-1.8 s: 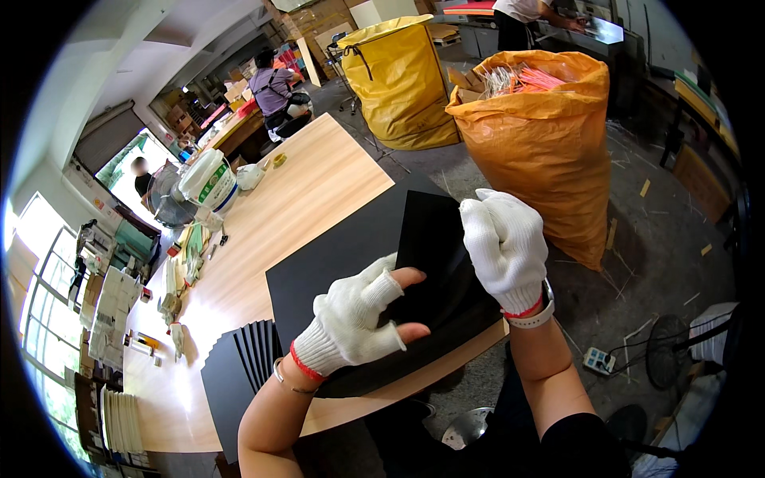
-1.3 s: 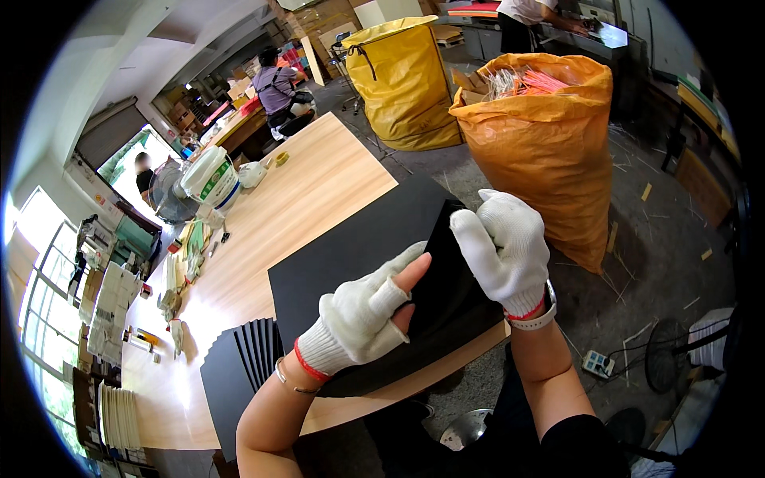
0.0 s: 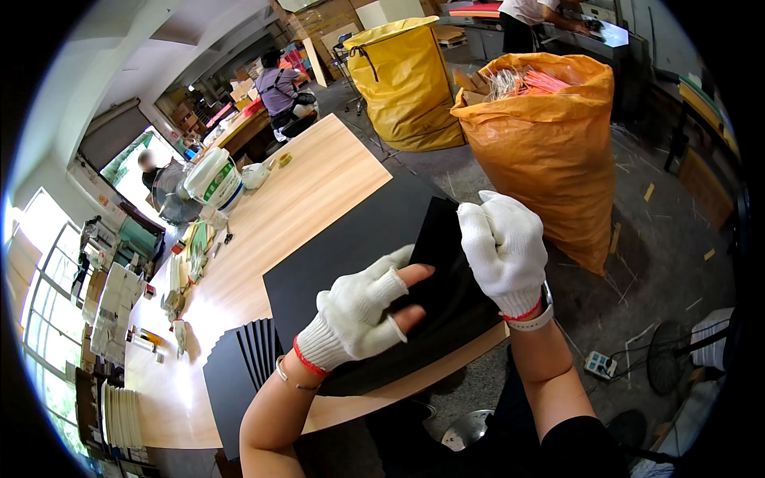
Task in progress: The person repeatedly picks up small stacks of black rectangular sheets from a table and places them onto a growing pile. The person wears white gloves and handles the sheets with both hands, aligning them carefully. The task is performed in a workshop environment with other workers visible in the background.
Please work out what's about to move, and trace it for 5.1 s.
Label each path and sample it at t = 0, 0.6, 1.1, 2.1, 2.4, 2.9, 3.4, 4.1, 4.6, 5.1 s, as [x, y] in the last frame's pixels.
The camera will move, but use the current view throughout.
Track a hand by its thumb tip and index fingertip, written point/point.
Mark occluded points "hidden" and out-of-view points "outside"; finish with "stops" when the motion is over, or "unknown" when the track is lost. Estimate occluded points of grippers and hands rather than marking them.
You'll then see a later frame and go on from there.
right hand: [466, 211]/[469, 229] [460, 226]/[461, 230] [466, 217]/[468, 233] [465, 221]/[474, 239] [469, 214]/[476, 238] [459, 226]/[459, 227] [464, 219]/[464, 225] stops

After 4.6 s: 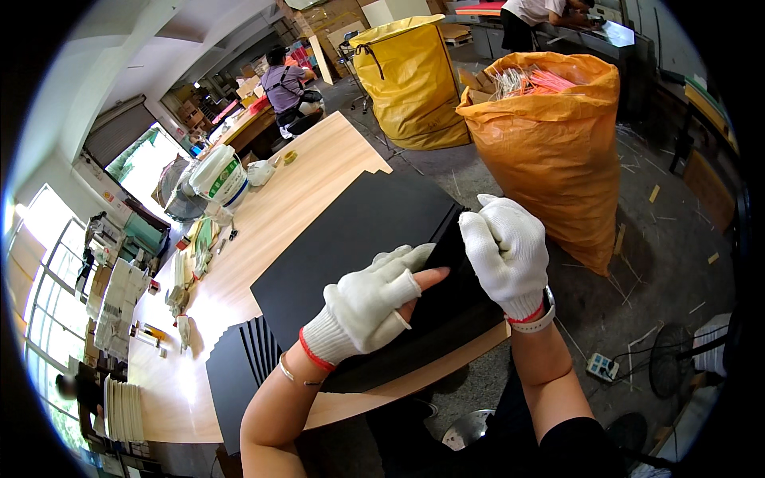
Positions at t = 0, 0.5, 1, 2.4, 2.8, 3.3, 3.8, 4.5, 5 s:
batch of black sheets: [362, 263] [364, 263] [368, 258] [225, 379] [246, 387] [244, 371] stops
left hand: [411, 304]/[441, 269] [420, 318]/[433, 278] [435, 321]/[401, 212] [230, 438]/[226, 425] [239, 433]/[239, 426] [264, 452]/[223, 440] [417, 319]/[413, 311] [417, 329]/[386, 312] [406, 313]/[411, 258]
right hand: [462, 217]/[473, 240] [466, 217]/[475, 238] [469, 172]/[466, 213] [445, 176]/[443, 194] [445, 176]/[444, 194] [494, 180]/[478, 188] [495, 262]/[505, 255] [458, 234]/[455, 217] [454, 238]/[446, 222]

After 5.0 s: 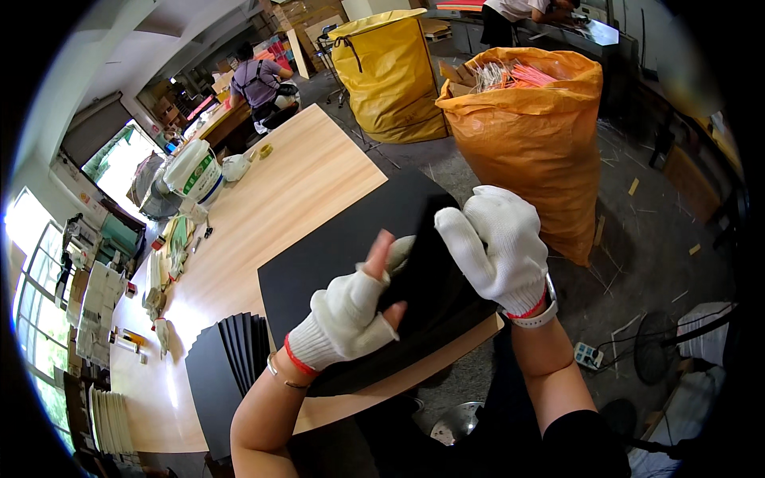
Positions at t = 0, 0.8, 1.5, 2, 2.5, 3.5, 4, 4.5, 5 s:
batch of black sheets: [367, 257] [365, 257] [362, 258] [361, 258] [359, 258] [356, 257] [357, 258] [351, 259] [350, 258]
left hand: [399, 310]/[404, 251] [397, 307]/[418, 272] [408, 313]/[417, 267] [418, 322]/[418, 271] [397, 303]/[427, 264] [398, 308]/[429, 265] [407, 313]/[427, 268] [417, 318]/[412, 278] [401, 306]/[429, 261]
right hand: [451, 228]/[444, 211] [457, 224]/[449, 212] [456, 221]/[451, 207] [457, 220]/[451, 207] [461, 217]/[460, 221] [457, 215]/[457, 221] [457, 223]/[455, 215] [461, 211]/[462, 225] [453, 225]/[450, 219]

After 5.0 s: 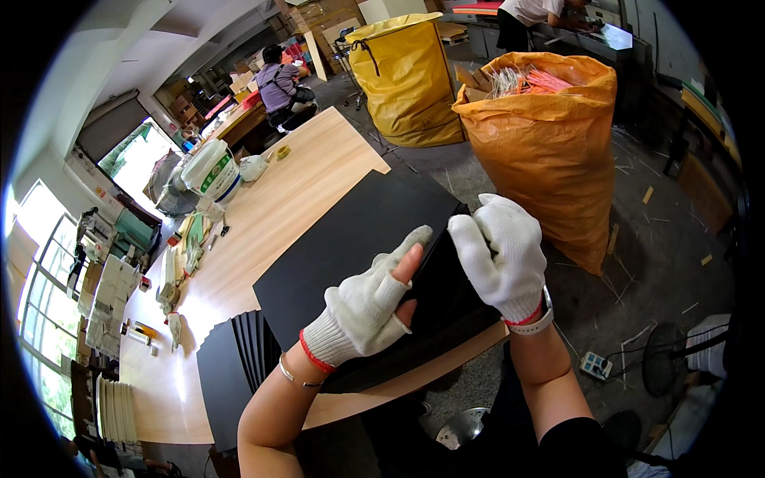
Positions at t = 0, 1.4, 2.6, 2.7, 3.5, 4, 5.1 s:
left hand: [410, 308]/[438, 265] [418, 313]/[436, 269] [414, 300]/[429, 280] [414, 299]/[429, 278] [415, 303]/[432, 267] [433, 325]/[441, 277] [430, 314]/[400, 219]
right hand: [462, 231]/[459, 225] [462, 227]/[461, 223] [470, 223]/[472, 234] [470, 222]/[473, 234] [475, 217]/[487, 246] [479, 215]/[490, 241] [424, 193]/[435, 192]

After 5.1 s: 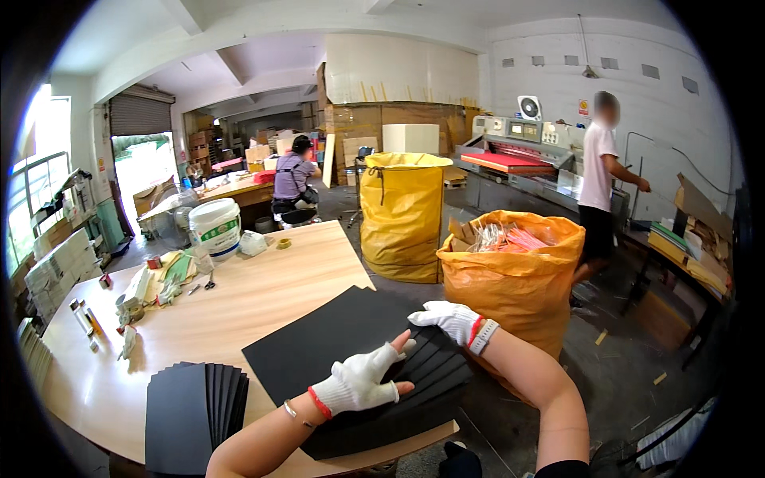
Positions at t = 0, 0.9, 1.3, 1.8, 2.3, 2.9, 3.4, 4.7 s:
batch of black sheets: [349, 353] [249, 395] [181, 411] [192, 404] stops
left hand: [405, 389]/[403, 325] [220, 454]/[219, 438] [181, 450]/[177, 441] outside/[176, 471] [382, 402]/[384, 391] [394, 392]/[393, 385] [396, 403]/[373, 383] [385, 384]/[399, 372]
right hand: [412, 316]/[417, 318] [426, 308]/[423, 317] [423, 309]/[420, 319] [424, 310]/[422, 317] [463, 364]/[463, 356] [428, 349]/[431, 336] [440, 345]/[443, 333] [441, 345]/[440, 334]

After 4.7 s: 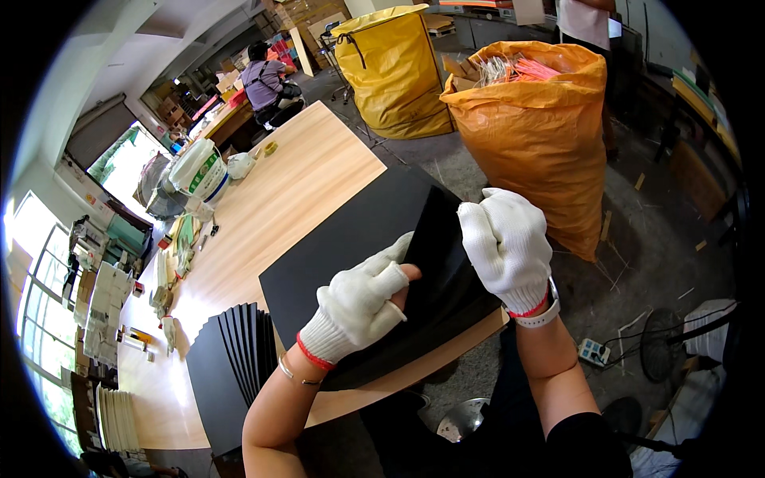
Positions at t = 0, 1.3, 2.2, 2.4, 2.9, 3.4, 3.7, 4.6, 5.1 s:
batch of black sheets: [369, 257] [370, 257] [363, 260] [364, 258] [364, 259] [364, 259] [361, 259] [361, 259] [355, 261]
left hand: [399, 297]/[414, 275] [421, 316]/[422, 267] [424, 320]/[413, 275] [418, 311]/[425, 265] [424, 318]/[429, 269] [410, 305]/[437, 269] [422, 311]/[423, 274] [426, 319]/[428, 274] [408, 296]/[432, 271]
right hand: [467, 223]/[458, 206] [465, 218]/[459, 203] [468, 217]/[460, 208] [467, 222]/[459, 212] [462, 221]/[460, 214] [466, 224]/[463, 223] [471, 217]/[468, 222] [467, 218]/[463, 215] [466, 219]/[472, 231]

